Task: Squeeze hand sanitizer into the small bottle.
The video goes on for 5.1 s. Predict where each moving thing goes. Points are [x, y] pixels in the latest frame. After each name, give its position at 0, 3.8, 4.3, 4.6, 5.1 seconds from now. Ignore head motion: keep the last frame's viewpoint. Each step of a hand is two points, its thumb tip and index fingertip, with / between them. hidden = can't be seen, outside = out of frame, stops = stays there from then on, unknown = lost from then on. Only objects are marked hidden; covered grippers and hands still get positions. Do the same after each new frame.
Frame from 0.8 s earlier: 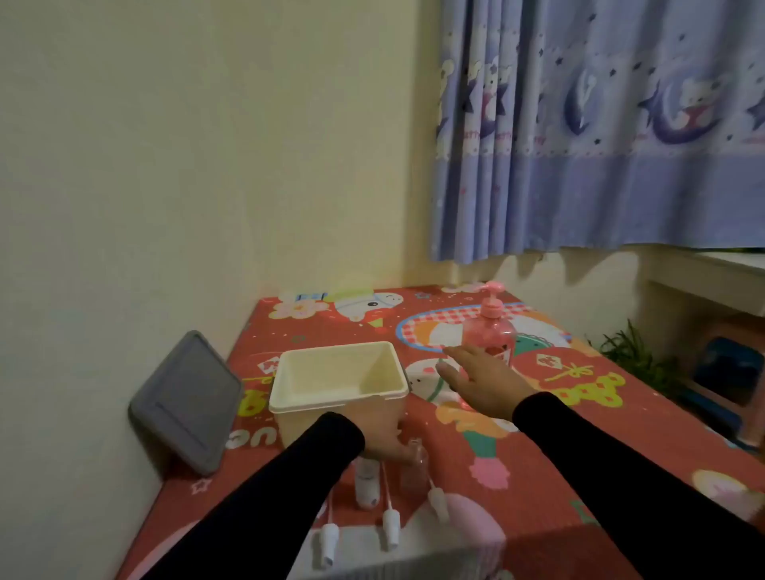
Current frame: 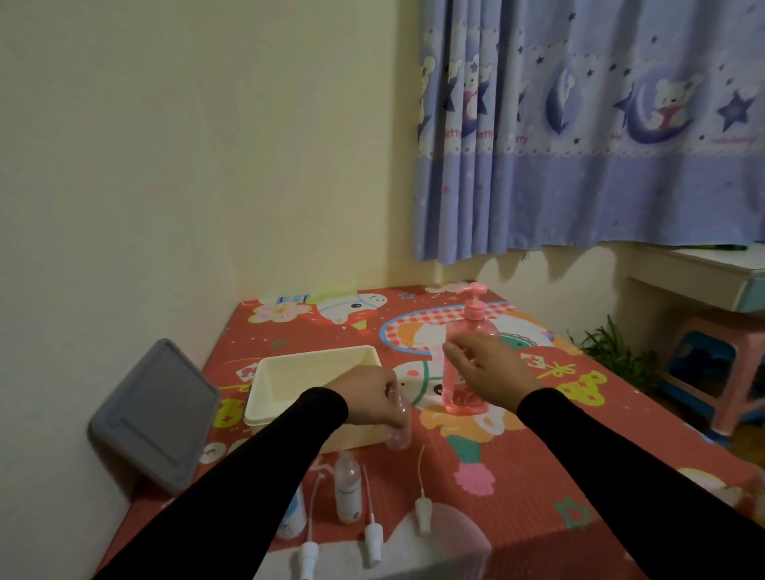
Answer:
small clear plastic bottle: [398, 422] [450, 298] [452, 297] [451, 304] [451, 304]
left hand: [403, 418]/[390, 405] [456, 300]/[457, 280] [458, 299]/[461, 278] [456, 308]/[458, 289] [456, 308]/[458, 290]
right hand: [445, 344]/[450, 363] [459, 277]/[452, 287] unknown

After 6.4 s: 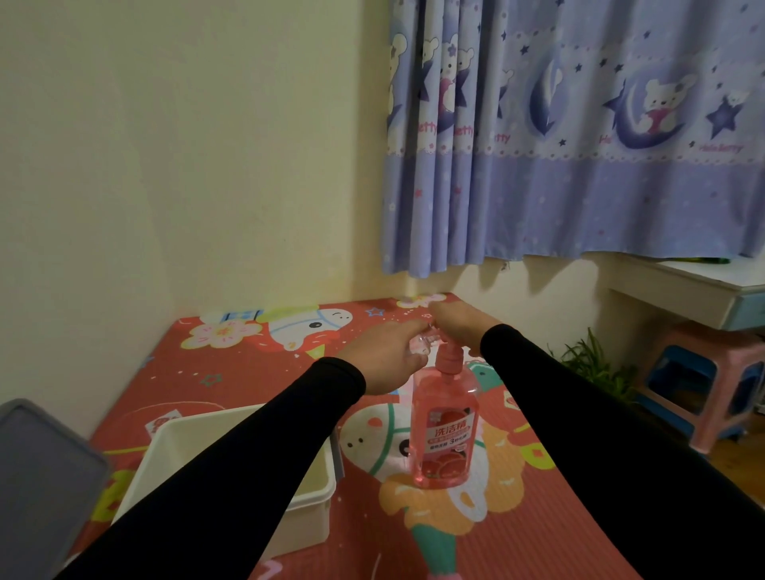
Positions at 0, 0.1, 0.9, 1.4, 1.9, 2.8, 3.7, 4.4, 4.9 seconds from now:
left hand: [426, 347]/[431, 315] [425, 354]/[429, 325] [427, 357]/[430, 327] stops
right hand: [431, 310]/[421, 315] [429, 316]/[424, 326] [432, 315]/[420, 326] [434, 313]/[430, 323] [430, 317]/[425, 326] [432, 322]/[428, 330] [431, 312]/[427, 319] [428, 317]/[423, 327] [431, 320]/[427, 328]

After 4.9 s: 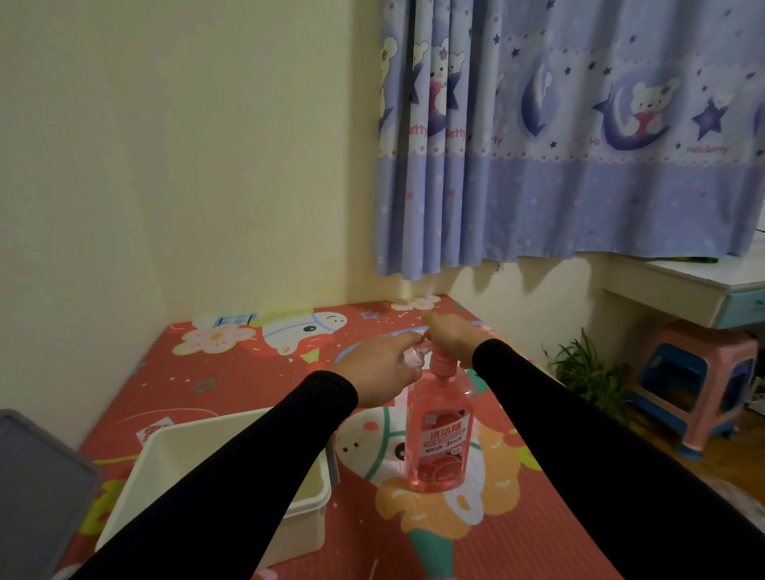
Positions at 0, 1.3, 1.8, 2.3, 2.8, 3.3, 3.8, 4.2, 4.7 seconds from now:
right hand: [425, 322]/[421, 331] [424, 307]/[421, 315] [422, 306]/[419, 315] [422, 305]/[420, 312] [421, 307]/[419, 314] [424, 310]/[421, 315] [421, 308]/[420, 313] [420, 317]/[416, 330] [420, 316]/[417, 328]

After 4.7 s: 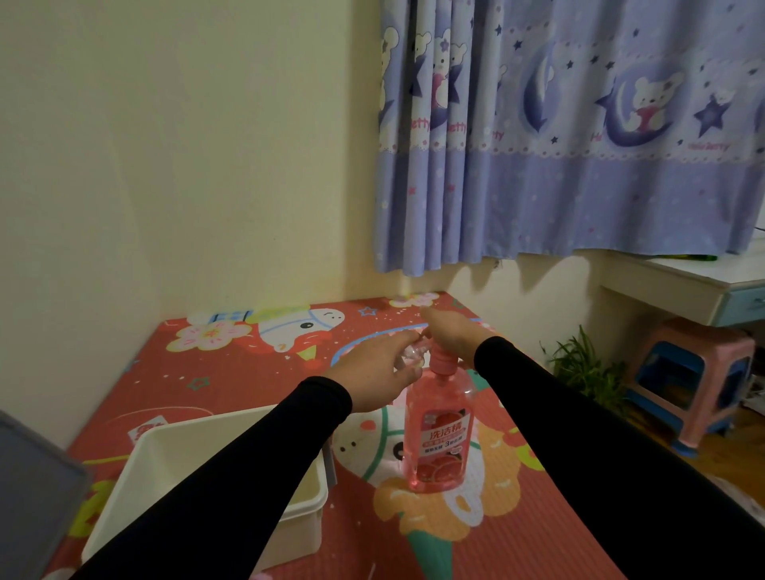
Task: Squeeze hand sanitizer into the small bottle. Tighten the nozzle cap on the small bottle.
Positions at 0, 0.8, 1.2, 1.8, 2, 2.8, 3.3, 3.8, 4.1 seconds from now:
small clear plastic bottle: [410, 355] [410, 350] [408, 348] [399, 353] [397, 353] [365, 404] [332, 482] [311, 544] [305, 549]
left hand: [423, 362]/[425, 327] [424, 355]/[425, 320] [423, 355]/[420, 322] [420, 360]/[417, 333] [416, 364]/[415, 338] [386, 398]/[383, 371] [360, 475]/[350, 431] [339, 535]/[332, 496] [331, 541]/[324, 496]
right hand: [420, 313]/[416, 325] [423, 304]/[418, 314] [421, 300]/[418, 312] [437, 278]/[424, 314] [439, 274]/[423, 310] [482, 311]/[475, 337] [396, 553]/[388, 517] outside outside

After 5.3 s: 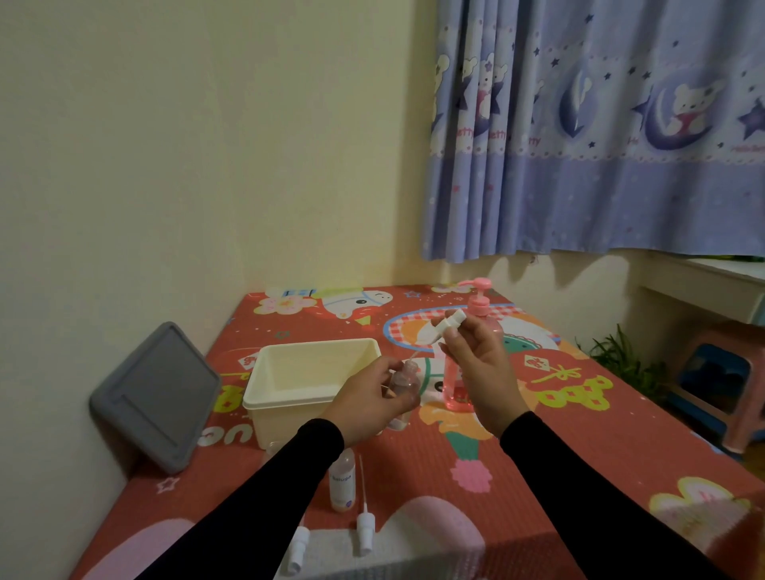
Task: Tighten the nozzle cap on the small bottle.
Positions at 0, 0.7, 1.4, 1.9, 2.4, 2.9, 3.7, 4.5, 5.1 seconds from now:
white spray nozzle cap with tube: [451, 323] [422, 353] [428, 346] [423, 347] [426, 338] [426, 340] [423, 344] [417, 349] [422, 341]
left hand: [419, 393]/[411, 370] [423, 393]/[419, 370] [427, 387]/[426, 365] [425, 385]/[419, 365] [434, 377]/[419, 361] [423, 377]/[425, 361] [430, 374]/[419, 360] [425, 374]/[413, 359] [423, 372]/[413, 364]
right hand: [447, 330]/[441, 319] [423, 358]/[409, 351] [416, 351]/[417, 345] [419, 343]/[411, 354] [408, 336]/[402, 338] [425, 338]/[409, 331] [415, 339]/[408, 347] [419, 339]/[402, 345] [402, 337]/[395, 342]

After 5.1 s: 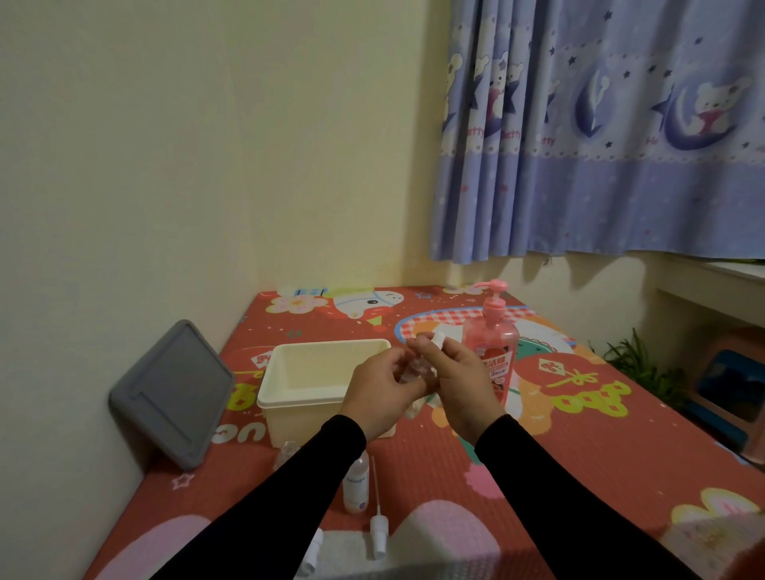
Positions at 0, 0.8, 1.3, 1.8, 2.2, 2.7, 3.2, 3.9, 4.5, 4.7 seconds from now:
small clear plastic bottle: [417, 385] [412, 384] [414, 386] [416, 385] [415, 384] [413, 401] [420, 434] [424, 458] stops
white spray nozzle cap with tube: [436, 343] [432, 346] [430, 344] [431, 341] [429, 347] [418, 366] [419, 403] [423, 427] stops
left hand: [438, 374]/[428, 366] [433, 380]/[422, 367] [428, 376]/[433, 375] [433, 374]/[424, 375] [433, 378]/[422, 374] [427, 394]/[413, 388] [427, 418]/[420, 421] [438, 448]/[426, 439] [387, 407]/[367, 378] [381, 437]/[356, 406]
right hand: [417, 339]/[409, 343] [415, 345]/[419, 364] [427, 342]/[413, 337] [421, 342]/[421, 358] [420, 346]/[425, 372] [437, 359]/[425, 355] [449, 415]/[448, 388] [452, 436]/[449, 406] [450, 423]/[446, 400] [448, 419]/[446, 398]

